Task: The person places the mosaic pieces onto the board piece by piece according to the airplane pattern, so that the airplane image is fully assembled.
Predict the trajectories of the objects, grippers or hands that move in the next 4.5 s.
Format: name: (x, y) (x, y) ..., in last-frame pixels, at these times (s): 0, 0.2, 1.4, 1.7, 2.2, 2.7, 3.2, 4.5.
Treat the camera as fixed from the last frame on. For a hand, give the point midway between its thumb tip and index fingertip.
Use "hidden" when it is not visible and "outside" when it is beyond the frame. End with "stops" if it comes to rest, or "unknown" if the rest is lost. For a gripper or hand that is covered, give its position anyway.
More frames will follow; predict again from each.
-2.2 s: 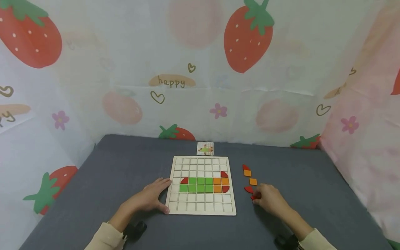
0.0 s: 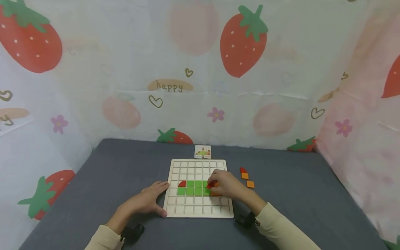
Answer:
red quarter-circle tile: (211, 185) (203, 185) (174, 189) stops
right hand: (206, 184) (199, 183) (173, 186) (172, 187) (172, 188) (174, 184) (193, 173) (238, 173)

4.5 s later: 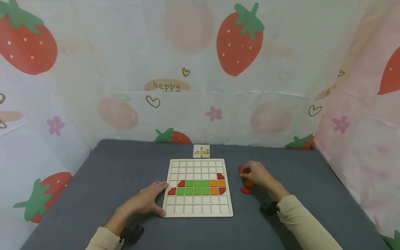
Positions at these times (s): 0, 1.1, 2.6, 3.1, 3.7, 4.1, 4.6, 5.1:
orange square tile: (243, 174) (241, 175) (226, 168) (215, 169) (201, 173) (195, 174) stops
right hand: (237, 172) (236, 173) (221, 167) (210, 167) (198, 171) (193, 172) stops

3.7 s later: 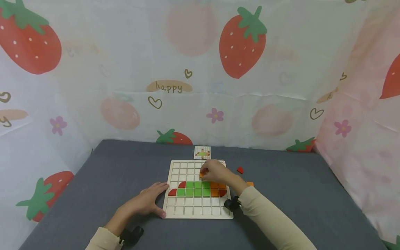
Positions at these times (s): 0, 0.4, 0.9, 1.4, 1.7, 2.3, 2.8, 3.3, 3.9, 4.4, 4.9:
red quarter-circle tile: (241, 170) (241, 170) (241, 170) (241, 170) (241, 170) hidden hidden hidden (239, 166) (238, 165) (234, 164)
right hand: (198, 173) (194, 174) (193, 174) (194, 175) (198, 169) (220, 160) (230, 163) (234, 167) (234, 167) (231, 165) (228, 164)

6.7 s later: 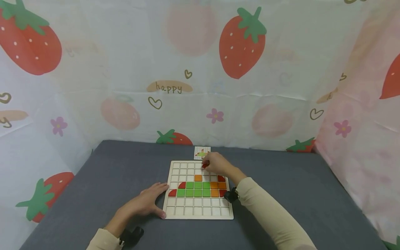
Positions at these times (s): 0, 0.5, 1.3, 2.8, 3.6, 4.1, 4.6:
red quarter-circle tile: (205, 165) (200, 168) (198, 171) stops
right hand: (201, 165) (196, 167) (196, 167) (240, 179) (242, 183) stops

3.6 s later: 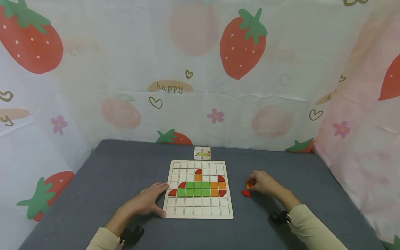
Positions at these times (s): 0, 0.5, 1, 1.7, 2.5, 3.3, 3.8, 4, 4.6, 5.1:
orange square tile: (249, 185) (249, 185) (249, 186) (249, 185) (247, 184) (229, 190) (211, 194) (205, 197) (198, 199) (197, 200)
right hand: (242, 183) (242, 183) (242, 183) (242, 183) (240, 182) (223, 186) (207, 190) (201, 193) (194, 196) (195, 196)

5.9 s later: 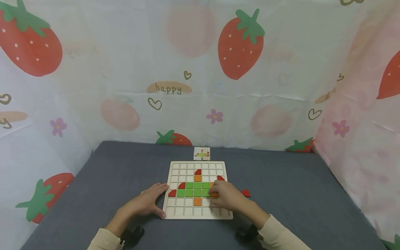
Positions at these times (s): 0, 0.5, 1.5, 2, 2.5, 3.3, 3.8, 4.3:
red quarter-circle tile: (246, 193) (246, 193) (245, 193) (245, 192) (245, 191) (244, 192) (235, 194) (221, 197)
right hand: (207, 193) (228, 187) (240, 190) (240, 189) (239, 188) (237, 189) (228, 191) (215, 194)

